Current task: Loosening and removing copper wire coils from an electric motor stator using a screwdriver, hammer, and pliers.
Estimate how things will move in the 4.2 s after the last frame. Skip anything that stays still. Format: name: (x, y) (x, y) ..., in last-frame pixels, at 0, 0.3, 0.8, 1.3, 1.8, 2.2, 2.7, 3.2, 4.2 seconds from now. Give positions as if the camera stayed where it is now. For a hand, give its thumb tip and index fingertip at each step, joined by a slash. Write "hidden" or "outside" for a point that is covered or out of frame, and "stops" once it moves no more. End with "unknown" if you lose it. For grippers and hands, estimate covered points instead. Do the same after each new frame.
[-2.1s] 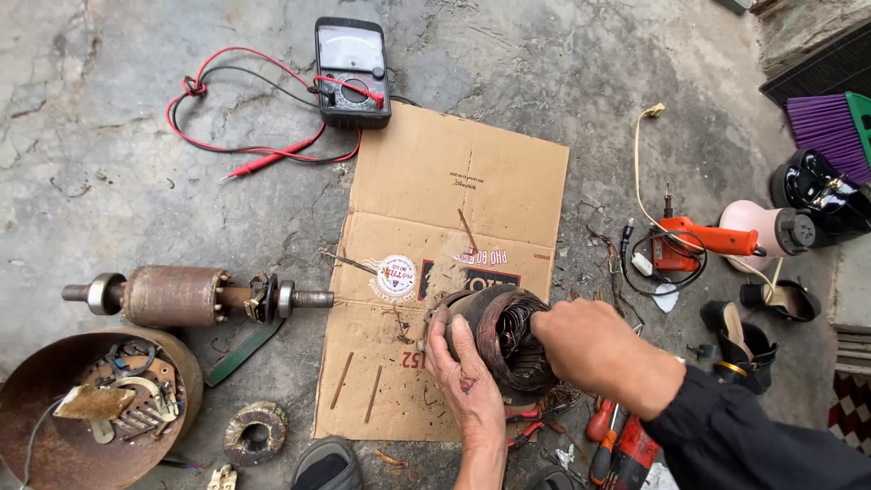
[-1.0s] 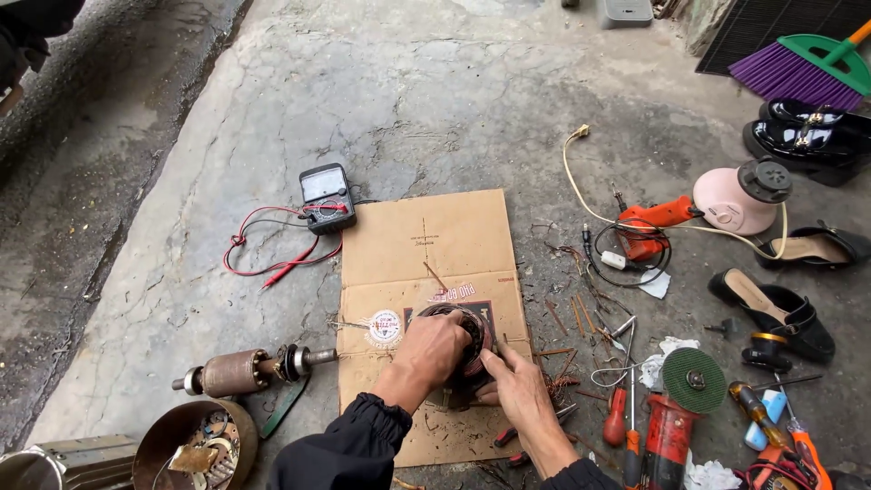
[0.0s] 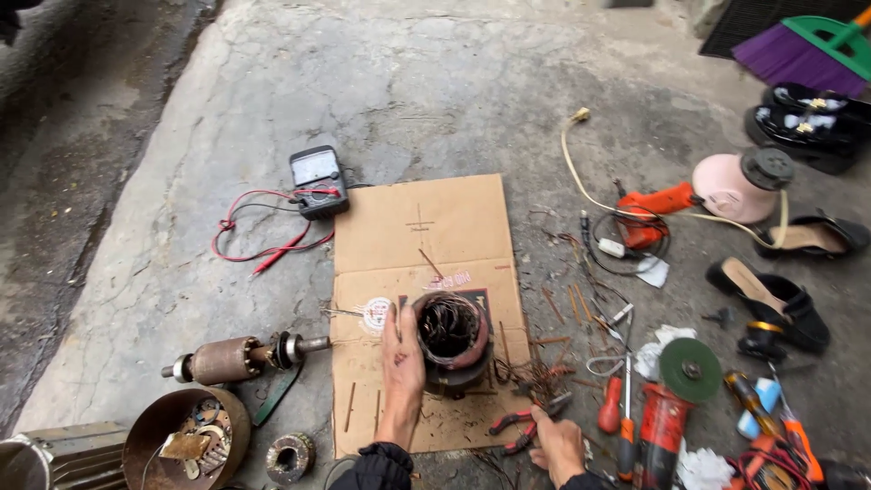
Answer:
motor stator with copper windings: (452, 340) (448, 338) (448, 337) (442, 350) (438, 349) (440, 353) (438, 355) (443, 353) (439, 361)
red and black long-nose pliers: (528, 423) (535, 427) (560, 402) (722, 398) (492, 385) (464, 373) (457, 374) (439, 358) (427, 363)
left hand: (406, 310)/(390, 303) (402, 316)/(390, 304) (403, 316)/(396, 307) (399, 326)/(393, 311) (408, 332)/(395, 316) (415, 336)/(399, 317) (420, 338)/(400, 316) (424, 341)/(411, 317) (417, 349)/(413, 324)
right hand: (536, 408)/(537, 440) (539, 415)/(553, 436) (575, 406)/(581, 408) (702, 385)/(662, 378) (527, 402)/(532, 422) (509, 382)/(520, 402) (482, 371)/(498, 395) (475, 368)/(481, 392) (478, 375)/(477, 390)

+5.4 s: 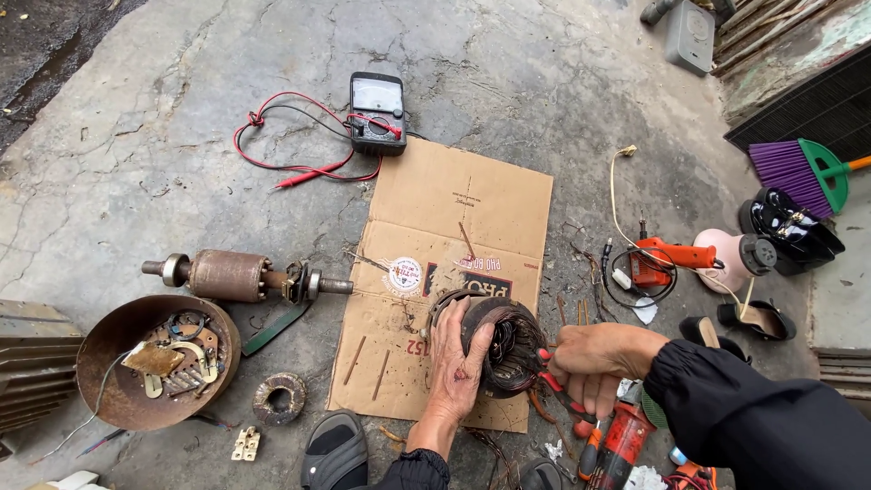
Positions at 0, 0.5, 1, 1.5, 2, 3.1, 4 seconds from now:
red and black long-nose pliers: (550, 373) (533, 353) (527, 368) (528, 354) hidden (600, 383) (574, 380)
left hand: (489, 330)/(467, 301) (491, 326)/(469, 299) (489, 326)/(468, 300) (490, 327)/(468, 299) (482, 324)/(464, 299) (479, 322)/(460, 297) (489, 348)/(436, 328)
right hand: (563, 380)/(572, 401) (546, 358)/(553, 376) (520, 351)/(524, 376) (530, 360)/(532, 376) (502, 354)/(512, 382) (618, 391)/(606, 408) (532, 374)/(534, 358)

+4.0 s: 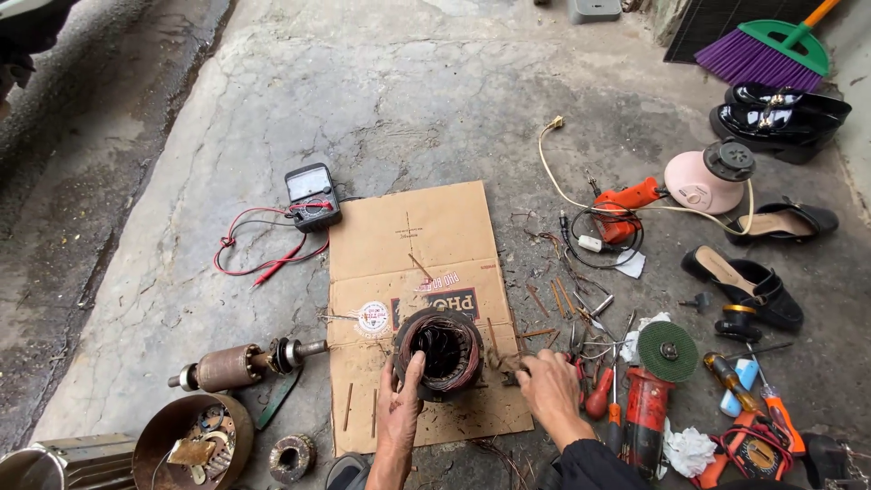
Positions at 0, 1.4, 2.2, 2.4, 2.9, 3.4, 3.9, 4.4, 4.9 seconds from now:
motor stator with copper windings: (440, 354) (422, 361) (414, 351) (432, 357) (477, 359) (445, 348) (399, 347) (396, 355) (402, 360)
left hand: (420, 359)/(393, 354) (394, 373)/(376, 350) (372, 353)/(370, 339) (376, 337)/(385, 338) (412, 293)/(386, 284) (406, 332)/(395, 312) (357, 349)/(358, 336) (369, 373)/(362, 361) (375, 392)/(365, 386)
right hand: (522, 372)/(523, 356) (461, 327)/(464, 333) (450, 325)/(451, 343) (465, 332)/(474, 347) (515, 343)/(531, 352) (444, 337)/(427, 341) (442, 389)/(447, 383) (412, 403)/(410, 403) (445, 395)/(438, 395)

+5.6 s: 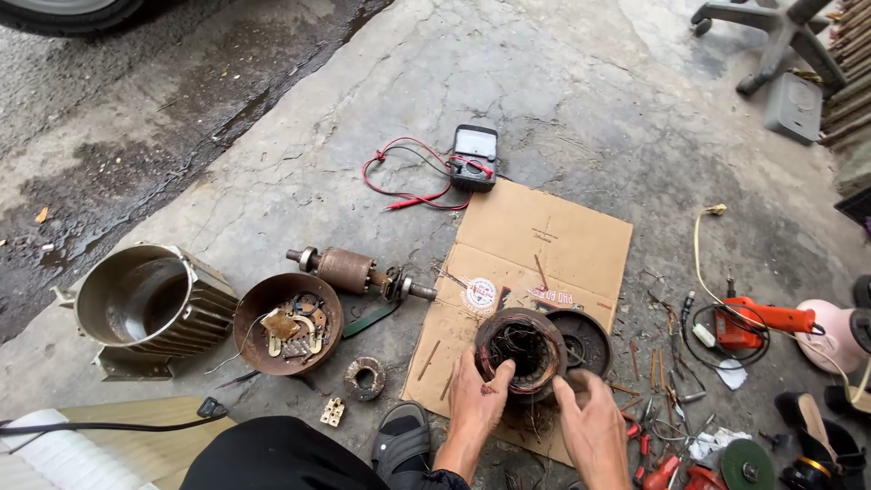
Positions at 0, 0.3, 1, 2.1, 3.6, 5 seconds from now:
left hand: (507, 366)/(479, 349) (533, 362)/(537, 352) (519, 359)/(509, 363) (524, 326)/(519, 324) (530, 370)/(526, 376) (514, 337)/(507, 336)
right hand: (559, 385)/(572, 380) (561, 369)/(581, 355) (559, 365)/(578, 351) stops

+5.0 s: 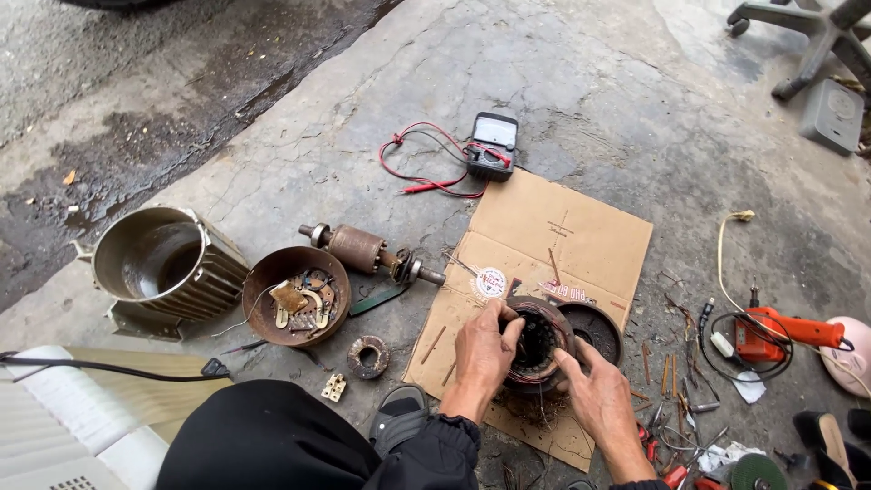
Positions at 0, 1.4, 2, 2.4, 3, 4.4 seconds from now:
red and black long-nose pliers: (649, 438) (649, 438) (647, 462) (743, 443) (581, 400) hidden
left hand: (516, 325)/(509, 324) (550, 365)/(481, 306) (516, 357)/(485, 311) (511, 355)/(483, 311) (524, 368)/(486, 315) (515, 342)/(489, 326)
right hand: (561, 357)/(577, 342) (604, 452)/(616, 424) (648, 446)/(668, 469) (764, 446)/(736, 412) (598, 421)/(595, 440) (564, 344)/(574, 362)

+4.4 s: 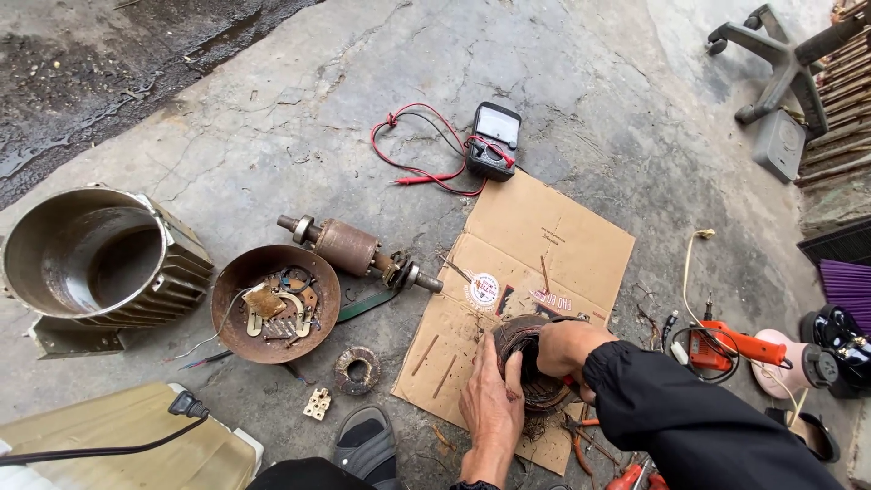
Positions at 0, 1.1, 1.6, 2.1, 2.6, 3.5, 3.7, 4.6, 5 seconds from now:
red and black long-nose pliers: hidden (558, 362) (551, 361) (543, 370) (522, 367) (543, 361) (544, 358) (547, 364) (553, 366)
left hand: (515, 357)/(484, 334) (493, 352)/(484, 338) (544, 406)/(485, 343) (548, 407)/(480, 342) (497, 418)/(483, 338) (560, 412)/(494, 323) (557, 409)/(496, 322) (542, 396)/(497, 316) (539, 399)/(495, 314)
right hand: (567, 364)/(575, 382) (553, 369)/(553, 380) (563, 386)/(564, 403) (559, 405)/(572, 413) (518, 410)/(537, 405) (535, 365)/(563, 391) (547, 363)/(563, 392) (543, 395)/(568, 405) (571, 392)/(584, 399)

